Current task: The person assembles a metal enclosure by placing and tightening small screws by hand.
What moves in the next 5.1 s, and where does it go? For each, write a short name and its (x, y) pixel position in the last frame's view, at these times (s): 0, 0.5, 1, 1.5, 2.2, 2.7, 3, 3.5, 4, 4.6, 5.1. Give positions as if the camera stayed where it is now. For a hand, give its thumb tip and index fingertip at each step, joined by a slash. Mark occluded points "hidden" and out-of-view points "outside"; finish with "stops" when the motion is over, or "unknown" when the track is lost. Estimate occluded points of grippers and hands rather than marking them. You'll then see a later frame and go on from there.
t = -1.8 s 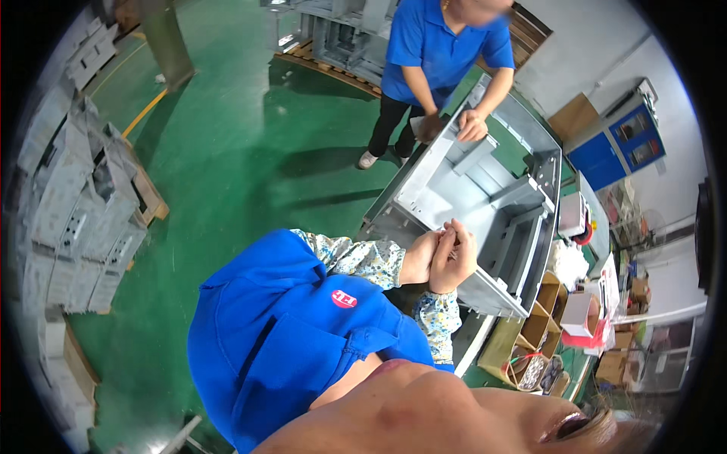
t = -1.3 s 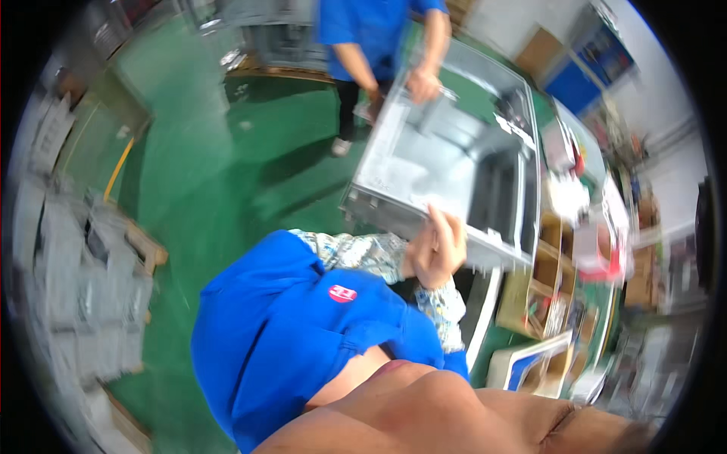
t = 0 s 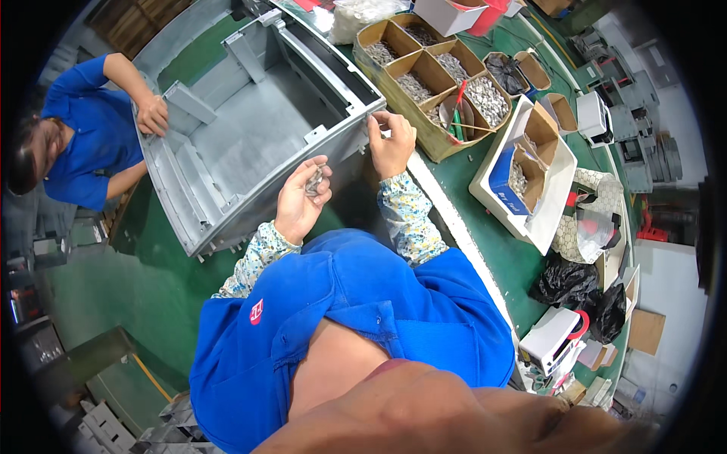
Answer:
handful of small screws: (315, 180) (321, 185) (315, 181) (313, 178) (295, 174) (291, 189) (287, 196) (253, 214) (199, 238) (199, 234) (203, 212)
left hand: (312, 164)/(321, 159) (319, 158)/(334, 159) (314, 155)/(325, 154) (310, 153)/(320, 150) (287, 147)/(304, 155) (282, 164)/(295, 160) (275, 168)/(290, 156) (232, 187)/(247, 168) (184, 218)/(196, 201) (194, 203)/(203, 204) (188, 177)/(204, 187)
right hand: (371, 119)/(377, 119) (372, 125)/(376, 124) (366, 101)/(362, 94) (357, 103)/(360, 101) (318, 127)/(315, 127) (323, 127)/(327, 124) (318, 131)/(324, 127) (249, 189)/(250, 184) (245, 199)/(245, 192) (230, 190)/(232, 180) (222, 186)/(226, 179)

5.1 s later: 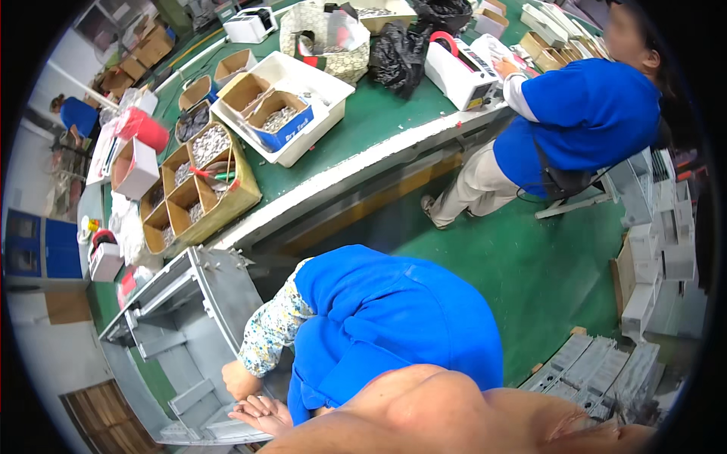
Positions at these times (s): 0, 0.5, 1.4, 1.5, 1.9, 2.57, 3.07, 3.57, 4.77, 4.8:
handful of small screws: (261, 413) (262, 408) (263, 396) (261, 393) (236, 357) (217, 333) (215, 323) (222, 323) (216, 302) (217, 302)
small grey sleeve fastener: hidden hidden hidden hidden hidden hidden hidden (269, 106) (325, 57) (328, 57)
left hand: (230, 416)/(239, 406) (224, 391)/(241, 389) (231, 400)/(233, 387) (230, 399)/(232, 386) (203, 358)/(208, 346) (185, 330)/(192, 319) (183, 319)/(191, 309) (189, 320)/(197, 308) (191, 284)/(198, 275) (192, 283)/(199, 274)
right hand: (253, 391)/(248, 386) (240, 387)/(238, 385) (242, 364)/(241, 352) (236, 337)/(235, 329) (252, 155)/(254, 154) (296, 118)/(290, 116) (300, 123)/(299, 119) (273, 106)/(272, 106) (333, 61)/(319, 62) (336, 61)/(322, 61)

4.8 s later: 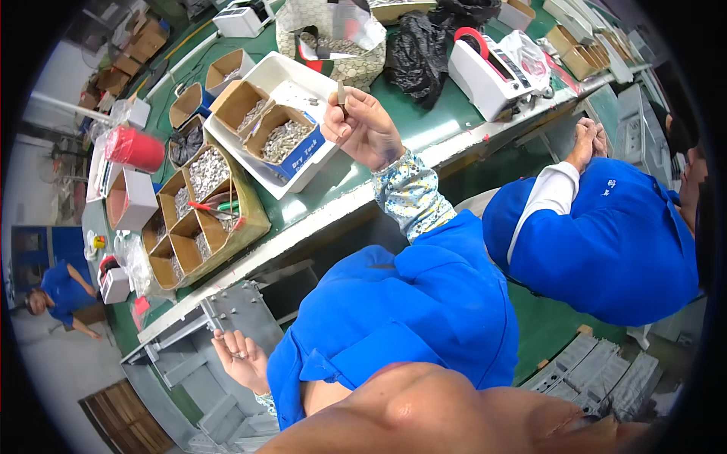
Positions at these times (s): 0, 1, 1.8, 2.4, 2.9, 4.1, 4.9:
handful of small screws: (241, 358) (252, 370) (293, 390) (320, 403) (341, 450) (315, 425) (298, 425)
small grey sleeve fastener: (341, 92) (311, 137) hidden hidden hidden hidden hidden
small screw: hidden hidden hidden (293, 401) (280, 388) hidden hidden
left hand: (213, 340)/(219, 333) (232, 361)/(229, 358) (254, 389)/(279, 389) (296, 405)/(324, 399) (324, 451)/(320, 442) (293, 425)/(288, 409) (277, 422)/(274, 416)
right hand: (351, 99)/(333, 98) (320, 140)/(315, 134) (260, 309)/(247, 299) (308, 398)/(301, 399) (284, 388)/(282, 384) (300, 417)/(297, 414) (250, 354)/(249, 352)

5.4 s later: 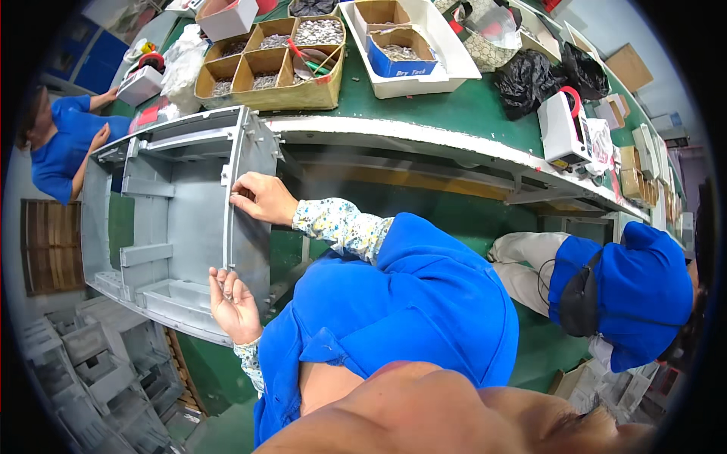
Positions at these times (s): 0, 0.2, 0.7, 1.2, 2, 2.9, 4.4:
handful of small screws: (231, 297) (234, 294) (229, 284) (235, 232) (250, 202) (237, 185) hidden
left hand: (207, 277)/(211, 268) (211, 272)/(214, 264) (203, 261)/(207, 250) (218, 203)/(226, 198) (241, 175)/(249, 173) (229, 153)/(241, 147) (246, 304)/(254, 294)
right hand: (235, 198)/(240, 194) (233, 196)/(239, 189) (477, 33)/(489, 21) (480, 59)/(478, 56) (470, 53)/(467, 54) (524, 75)/(524, 68) (248, 304)/(234, 302)

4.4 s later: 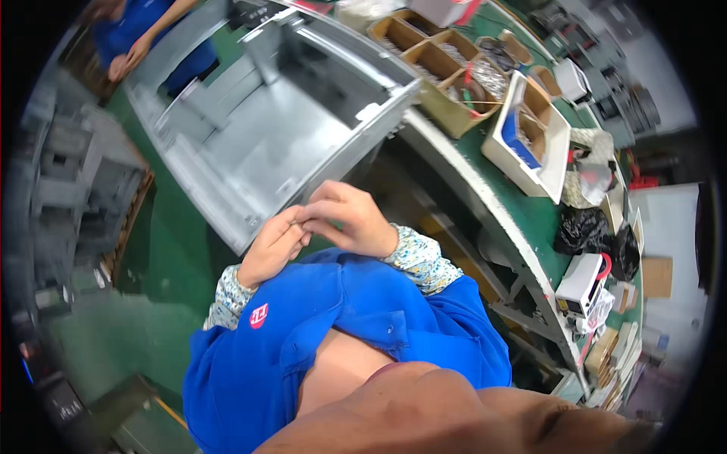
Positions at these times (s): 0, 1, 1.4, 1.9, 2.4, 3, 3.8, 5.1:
handful of small screws: hidden (207, 295) (210, 288) hidden hidden hidden hidden (230, 270)
left hand: (303, 224)/(316, 222) (206, 276)/(213, 268) (208, 265)/(216, 259) (225, 260)/(236, 279) (245, 273)/(249, 294) (242, 285)/(239, 305) (244, 280)/(248, 297) (236, 249)/(242, 245)
right hand: (313, 226)/(306, 214) (277, 215)/(272, 211) (272, 212)/(277, 212) (238, 285)/(243, 273) (251, 282)/(258, 283) (254, 299)/(248, 287) (255, 293)/(255, 289) (273, 233)/(279, 238)

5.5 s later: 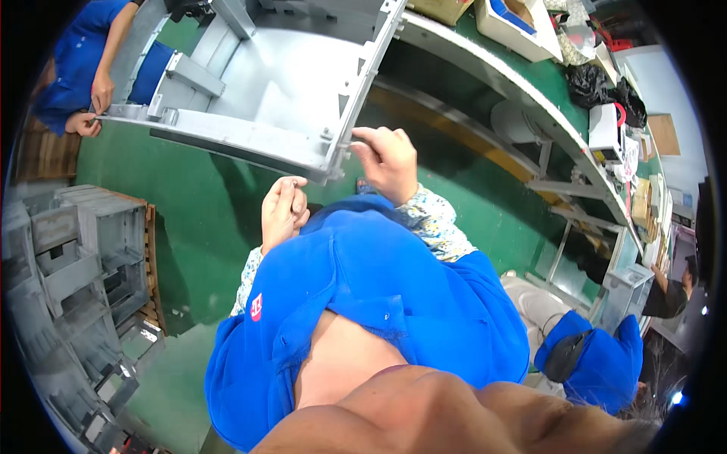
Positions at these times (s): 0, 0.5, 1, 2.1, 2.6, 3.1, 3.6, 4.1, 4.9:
handful of small screws: (293, 211) (234, 233) hidden (273, 237) (202, 187) (201, 186) (208, 201) (207, 201) (208, 190)
small screw: hidden hidden hidden (288, 240) (313, 170) (331, 164) (350, 163) (334, 164) hidden
left hand: (287, 179)/(302, 181) (237, 210)/(248, 224) (254, 217)/(244, 234) (284, 225)/(290, 230) (207, 170)/(214, 174) (210, 167)/(216, 168) (218, 171)/(218, 192) (214, 166)/(206, 195) (215, 170)/(221, 181)
right hand: (354, 144)/(357, 137) (245, 229)/(244, 220) (267, 221)/(260, 220) (298, 242)/(299, 239) (319, 177)/(323, 179) (336, 169)/(341, 171) (348, 163)/(346, 170) (317, 177)/(316, 173) (257, 140)/(257, 144)

